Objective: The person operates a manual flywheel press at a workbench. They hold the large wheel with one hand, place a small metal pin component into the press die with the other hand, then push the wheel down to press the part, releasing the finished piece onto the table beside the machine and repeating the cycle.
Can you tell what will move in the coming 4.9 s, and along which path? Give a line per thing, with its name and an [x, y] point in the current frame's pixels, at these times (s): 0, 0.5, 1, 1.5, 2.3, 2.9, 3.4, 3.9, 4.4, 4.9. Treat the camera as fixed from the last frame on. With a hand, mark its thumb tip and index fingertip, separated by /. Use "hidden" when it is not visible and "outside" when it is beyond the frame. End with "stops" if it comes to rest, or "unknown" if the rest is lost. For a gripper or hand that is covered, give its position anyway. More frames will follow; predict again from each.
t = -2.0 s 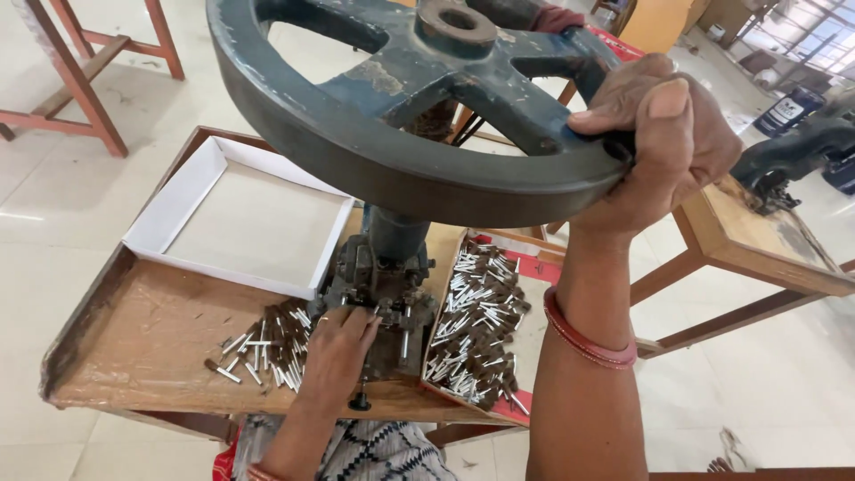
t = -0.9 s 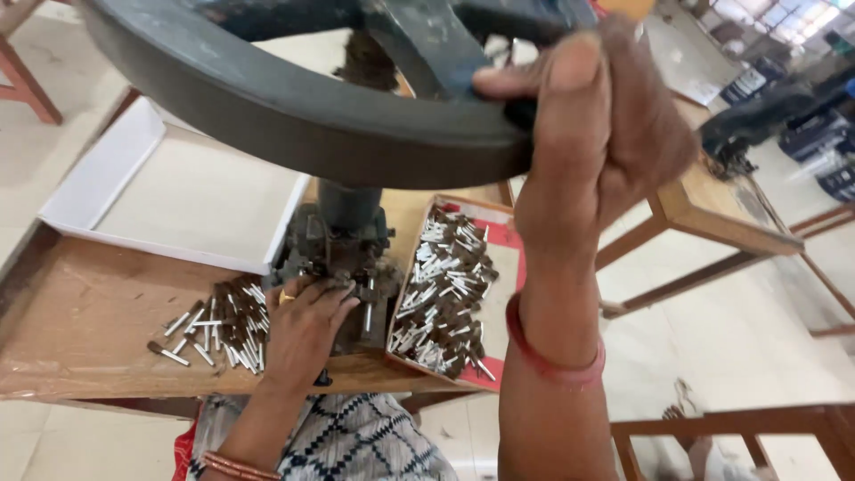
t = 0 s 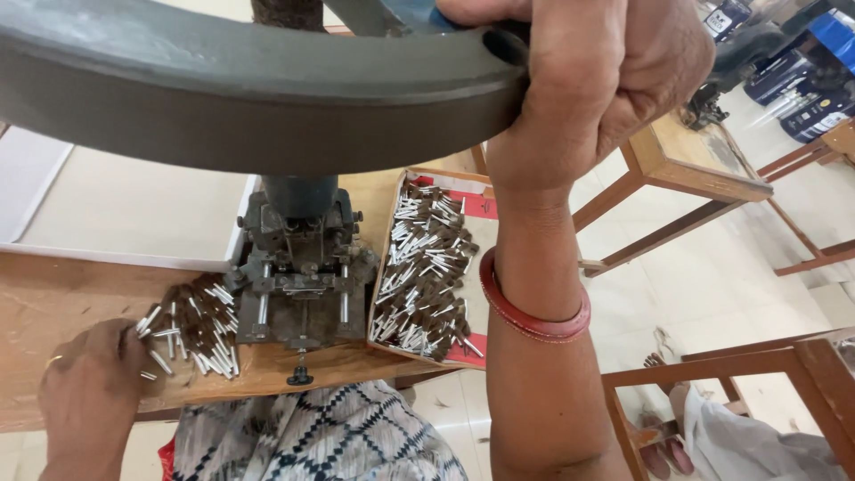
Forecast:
large blue press flywheel: [261, 40] outside outside outside outside outside outside outside outside outside
metal pin with brown tip: [142, 374] [221, 343] [321, 303] [345, 297] [355, 294] [352, 295] hidden hidden hidden hidden
metal pin with brown tip: hidden hidden hidden hidden hidden hidden hidden [229, 304] [330, 290] [334, 298]
left hand: [145, 338]/[129, 340] [177, 330]/[174, 325] [315, 305]/[308, 302] [349, 338]/[330, 287] [360, 308]/[372, 290] [358, 309]/[356, 293] [364, 331]/[347, 337] [223, 320]/[217, 310] [341, 326]/[319, 289] [339, 329]/[329, 304]
right hand: [613, 33]/[542, 56] outside/[565, 53] [697, 27]/[574, 70] [677, 30]/[566, 67] [655, 32]/[547, 76] [673, 59]/[573, 76] [667, 68]/[581, 83] [693, 27]/[582, 66] [708, 11]/[596, 63] [378, 52]/[390, 139]

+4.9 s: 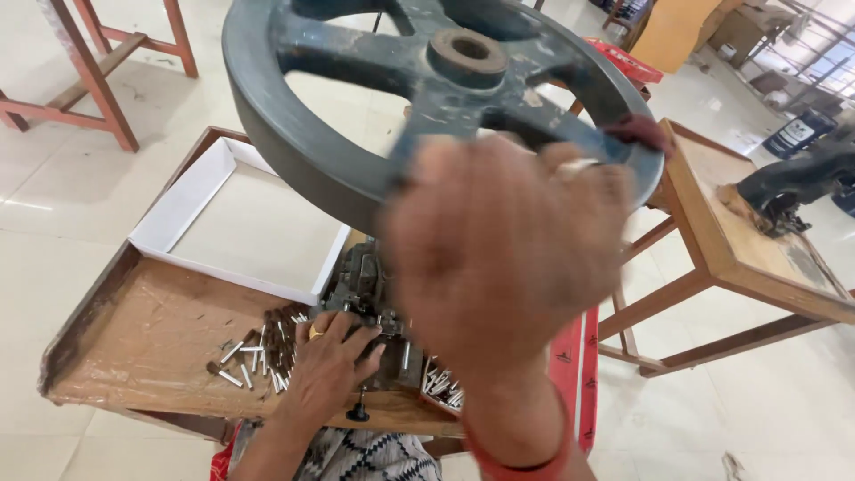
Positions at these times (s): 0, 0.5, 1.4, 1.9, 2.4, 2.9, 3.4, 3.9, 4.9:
large blue press flywheel: [454, 87] [459, 82] [465, 80] [462, 90] [463, 98] [460, 74] [477, 80] [463, 81] [422, 98]
metal pin with brown tip: [378, 325] [446, 338] hidden hidden hidden hidden hidden hidden hidden
metal pin with brown tip: hidden hidden [378, 317] [386, 318] [403, 323] [420, 328] hidden hidden hidden
metal pin with brown tip: hidden hidden hidden hidden hidden hidden [253, 339] [381, 319] hidden
left hand: [379, 355]/[372, 330] [414, 352]/[438, 333] [377, 329]/[371, 324] [391, 372]/[381, 319] [392, 350]/[383, 328] [400, 347]/[420, 324] [249, 348]/[245, 340] [385, 330]/[373, 320] [379, 347]/[370, 334]
right hand: [478, 143]/[471, 193] [668, 135]/[589, 160] [687, 162]/[627, 153] [691, 149]/[609, 159] [433, 149]/[445, 180] [671, 123]/[595, 150] [705, 152]/[641, 155] [680, 154]/[606, 155] [337, 147]/[378, 197]

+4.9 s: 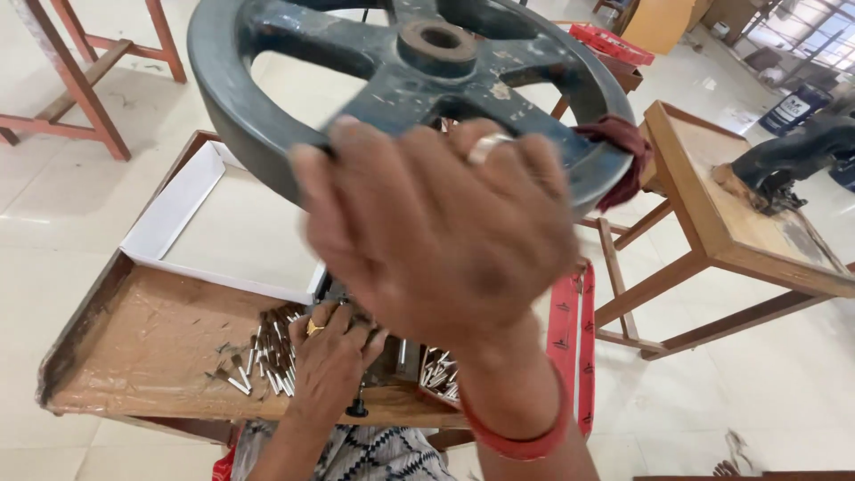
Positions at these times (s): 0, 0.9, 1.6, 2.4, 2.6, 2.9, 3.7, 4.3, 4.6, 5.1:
large blue press flywheel: [425, 80] [473, 62] [458, 66] [465, 67] [462, 72] [464, 72] [450, 67] [434, 62] [446, 61] [455, 64]
metal pin with brown tip: hidden hidden [221, 338] [375, 311] [377, 308] [385, 309] [398, 317] [407, 322] hidden hidden
metal pin with brown tip: hidden hidden [229, 324] [229, 324] [229, 324] [229, 324] [229, 324] [229, 324] [229, 324] [310, 313]
left hand: [379, 337]/[370, 325] [230, 362]/[216, 358] [215, 355]/[208, 353] [374, 323]/[368, 315] [389, 335]/[368, 302] [385, 362]/[376, 309] [386, 337]/[373, 317] [406, 334]/[410, 324] [360, 333]/[353, 338] [296, 331]/[301, 316]
right hand: [341, 127]/[380, 179] [587, 103]/[539, 127] [651, 127]/[590, 137] [660, 137]/[582, 157] [658, 129]/[586, 149] [665, 138]/[591, 150] [575, 154]/[524, 164] [636, 119]/[560, 146] [633, 129]/[562, 147] [680, 129]/[613, 137]

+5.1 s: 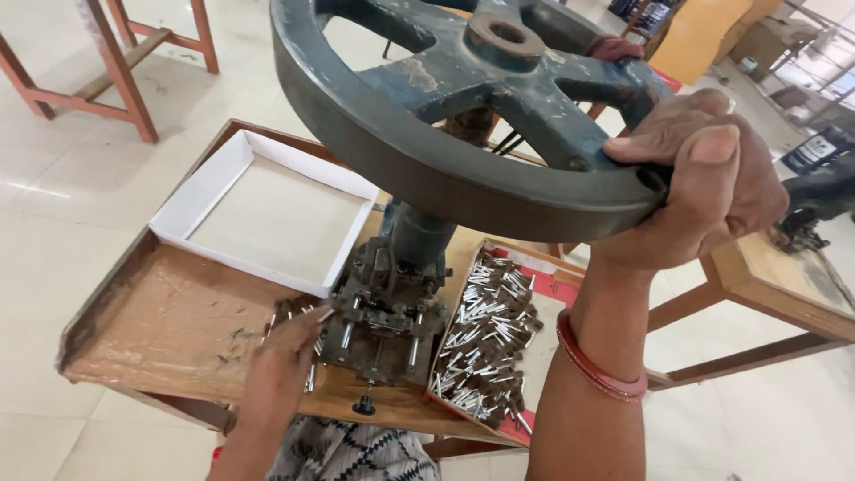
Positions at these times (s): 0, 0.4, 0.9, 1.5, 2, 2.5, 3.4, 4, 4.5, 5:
large blue press flywheel: [492, 77] [485, 90] [495, 76] [518, 91] [479, 117] [484, 70] [517, 64] [506, 60] [497, 54] [485, 81]
metal pin with brown tip: [327, 314] [386, 321] [395, 314] hidden hidden hidden hidden hidden hidden hidden
pile of metal pins: [295, 325] [295, 325] [295, 325] [295, 325] [295, 325] [296, 322] [270, 333] [277, 334] [263, 342] [263, 342]
metal pin with brown tip: hidden hidden hidden hidden hidden hidden hidden hidden [202, 326] [241, 312]
left hand: [314, 330]/[320, 316] [386, 330]/[378, 327] [395, 362]/[391, 316] [398, 334]/[396, 317] [380, 370]/[379, 331] [327, 349]/[304, 295] [298, 352]/[298, 302] [314, 362]/[312, 310] [215, 317]/[209, 310] [235, 330]/[230, 325]
right hand: [710, 145]/[642, 151] [727, 156]/[664, 151] [746, 137]/[648, 158] [645, 177]/[600, 176] [626, 163]/[559, 153] [625, 151]/[572, 149] [679, 154]/[613, 157] [672, 152]/[595, 146] [615, 94]/[590, 157] [589, 150]/[549, 169]

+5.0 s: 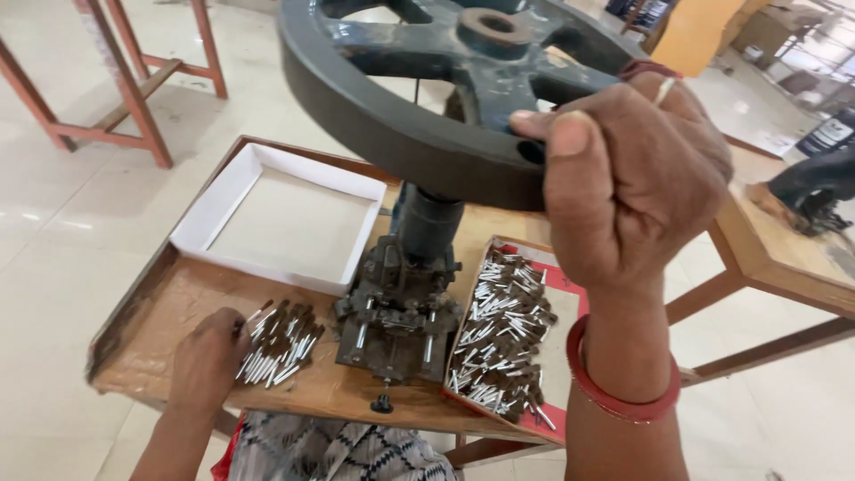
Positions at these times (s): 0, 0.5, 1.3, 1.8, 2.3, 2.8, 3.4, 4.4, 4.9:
large blue press flywheel: [481, 61] [483, 60] [495, 71] [460, 47] [489, 49] [486, 54] [502, 58] [500, 42] [483, 53]
metal pin with brown tip: [254, 315] [399, 316] hidden hidden hidden hidden hidden hidden hidden
metal pin with brown tip: hidden hidden hidden hidden [247, 326] [397, 314] [407, 315] hidden hidden
metal pin with brown tip: hidden hidden hidden hidden hidden hidden hidden [258, 316] [399, 315]
left hand: [249, 333]/[244, 328] [399, 331]/[390, 319] [405, 346]/[399, 322] [426, 339]/[447, 323] [239, 335]/[238, 333] [398, 328]/[389, 319] [405, 350]/[399, 320] [251, 325]/[245, 324] [402, 322]/[386, 319]
right hand: [583, 118]/[547, 145] [720, 87]/[639, 112] [386, 69]/[420, 124] [677, 89]/[588, 128] [597, 88]/[535, 106] [742, 76]/[656, 117] [624, 85]/[571, 126] [710, 81]/[627, 109] [734, 81]/[652, 118]

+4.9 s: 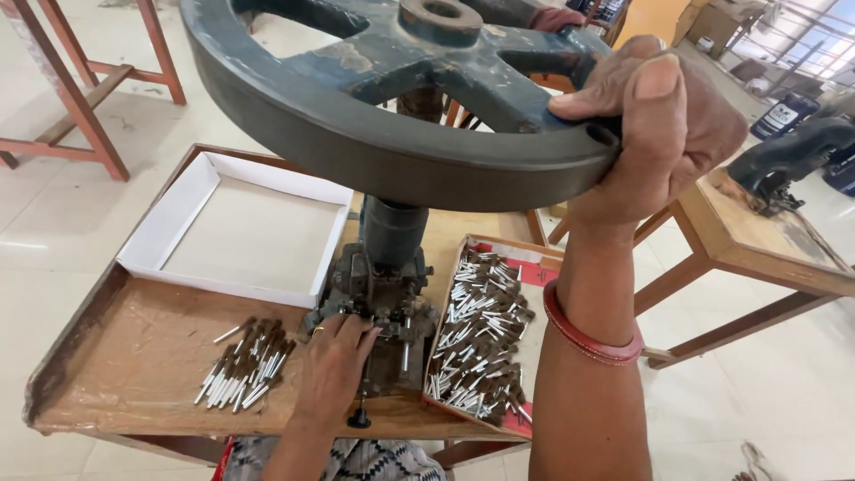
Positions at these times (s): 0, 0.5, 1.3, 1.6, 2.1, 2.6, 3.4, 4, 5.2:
large blue press flywheel: [425, 56] [424, 57] [419, 65] [449, 41] [416, 66] [421, 62] [472, 67] [439, 57] [418, 74]
metal pin with brown tip: [373, 325] [378, 323] [461, 339] hidden hidden hidden hidden hidden hidden
metal pin with brown tip: [234, 330] [234, 330] [234, 330] [247, 320] [367, 328] [380, 323] [470, 340] hidden hidden
metal pin with brown tip: hidden hidden hidden hidden hidden hidden hidden [203, 368] [366, 323]
left hand: [376, 332]/[359, 330] [384, 372]/[370, 330] [442, 364]/[442, 347] [237, 327]/[234, 326] [361, 343]/[353, 340] [387, 372]/[374, 325] [445, 373]/[462, 348] [200, 393]/[190, 389] [385, 350]/[362, 325]
right hand: [669, 75]/[597, 115] [667, 77]/[576, 117] [636, 90]/[564, 126] [639, 93]/[569, 126] [665, 103]/[607, 108] [661, 78]/[580, 111] [670, 60]/[616, 95] [643, 92]/[579, 100] [630, 95]/[558, 109]

